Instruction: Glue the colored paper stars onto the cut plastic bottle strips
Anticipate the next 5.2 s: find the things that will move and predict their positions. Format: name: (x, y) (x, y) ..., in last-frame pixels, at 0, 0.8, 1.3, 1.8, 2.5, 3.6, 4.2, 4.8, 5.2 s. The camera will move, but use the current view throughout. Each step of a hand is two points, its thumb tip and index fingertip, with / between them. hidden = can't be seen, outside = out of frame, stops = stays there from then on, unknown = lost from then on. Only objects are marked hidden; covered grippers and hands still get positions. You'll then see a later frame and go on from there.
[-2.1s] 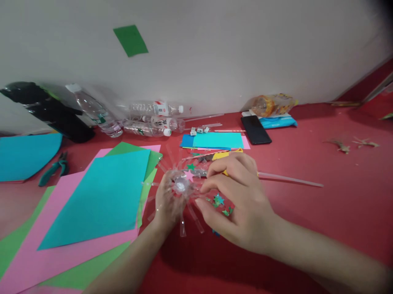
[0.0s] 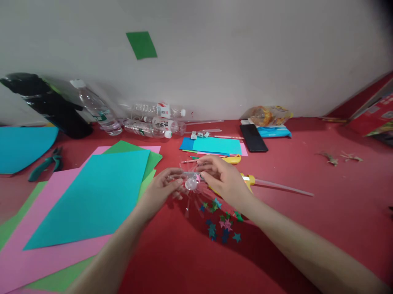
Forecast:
left hand: (185, 179)/(184, 173) (171, 175)/(169, 173) (186, 186)/(181, 198) (203, 222)/(203, 228) (213, 221)/(212, 232) (204, 228)/(204, 235) (200, 222)/(199, 226) (198, 227)/(202, 227) (209, 226)/(211, 228)
right hand: (203, 173)/(198, 164) (206, 172)/(199, 164) (222, 189)/(227, 198) (214, 208)/(216, 209) (223, 198)/(223, 208) (219, 227)/(221, 229) (214, 223)/(216, 223) (212, 230)/(215, 233) (220, 213)/(224, 217)

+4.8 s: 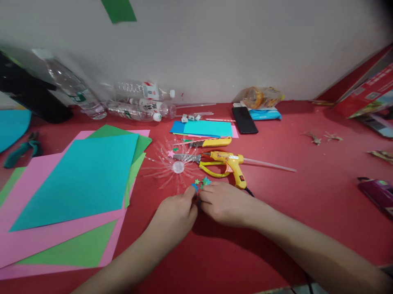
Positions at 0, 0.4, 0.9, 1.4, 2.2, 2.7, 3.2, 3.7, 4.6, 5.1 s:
yellow hot glue gun: (231, 159) (231, 159) (231, 159) (231, 159) (231, 159) (231, 159) (229, 160) (239, 145) (231, 187) (231, 188)
small teal paper star: hidden hidden hidden hidden (201, 193) (203, 195) (184, 178) (184, 172) (176, 178) (176, 178)
left hand: (188, 203)/(192, 203) (198, 201)/(200, 203) (195, 201)/(198, 200) (196, 203)/(200, 199) (201, 193)/(202, 195) (201, 198)/(201, 203) (182, 179)/(179, 184) (180, 175)/(179, 182) (171, 182)/(172, 189) (172, 181)/(172, 190)
right hand: (201, 205)/(204, 208) (208, 189)/(212, 193) (211, 191)/(212, 194) (213, 195)/(214, 194) (207, 198)/(203, 196) (207, 192)/(210, 200) (229, 169)/(242, 174) (235, 164)/(234, 171) (218, 201)/(207, 198) (217, 200)/(214, 203)

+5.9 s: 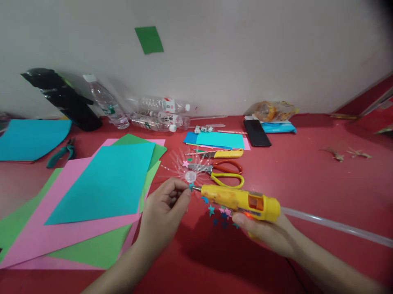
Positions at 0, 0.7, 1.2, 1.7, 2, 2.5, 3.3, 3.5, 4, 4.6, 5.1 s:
yellow hot glue gun: (247, 202) (253, 197) (249, 164) (240, 170) (243, 167) stops
small teal paper star: (192, 187) (193, 188) (192, 183) (200, 192) (205, 198) (203, 191) (198, 166) (197, 166) (196, 169) (198, 169) (199, 168)
left hand: (186, 190)/(187, 199) (187, 193)/(190, 197) (190, 185)/(188, 192) (198, 192)/(196, 198) (203, 197)/(201, 206) (195, 190)/(196, 199) (189, 173)/(194, 171) (194, 178)/(195, 169) (191, 184)/(194, 166) (191, 185)/(198, 166) (190, 187)/(197, 169)
right hand: (228, 216)/(227, 210) (236, 202)/(235, 203) (244, 173)/(247, 184) (234, 181)/(240, 188) (216, 203)/(211, 208) (211, 186)/(208, 189) (199, 163)/(202, 167) (198, 164)/(201, 169) (199, 166)/(200, 171) (205, 166)/(203, 175) (204, 166)/(202, 172)

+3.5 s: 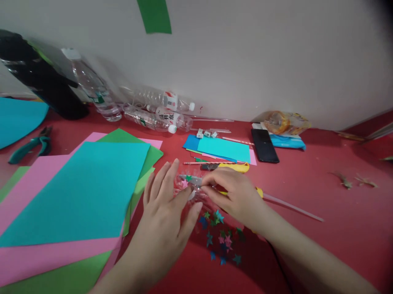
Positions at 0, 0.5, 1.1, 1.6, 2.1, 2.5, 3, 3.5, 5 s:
left hand: (195, 203)/(197, 188) (190, 208)/(196, 187) (190, 210)/(201, 187) (188, 211)/(199, 191) (187, 208)/(200, 189) (191, 202)/(197, 186) (192, 188)/(193, 191) (191, 188)/(193, 195) (187, 188)/(192, 190)
right hand: (202, 187)/(204, 192) (204, 191)/(202, 195) (211, 191)/(207, 201) (209, 190)/(206, 197) (207, 188)/(204, 194) (201, 187)/(202, 192) (199, 187)/(200, 191) (199, 191)/(198, 193) (196, 196)/(198, 198)

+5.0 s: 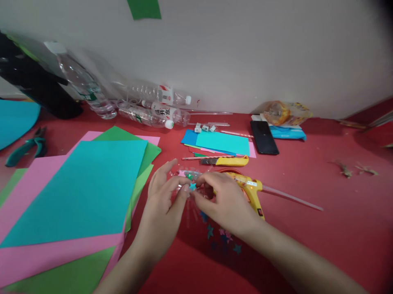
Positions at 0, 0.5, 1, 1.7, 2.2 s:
left hand: (186, 184)/(191, 186) (184, 187)/(191, 183) (178, 185)/(182, 183) (163, 187)/(164, 203) (175, 185)/(177, 181)
right hand: (195, 192)/(197, 194) (197, 189)/(199, 194) (200, 186)/(199, 188) (213, 176)/(212, 181) (214, 186)/(210, 186)

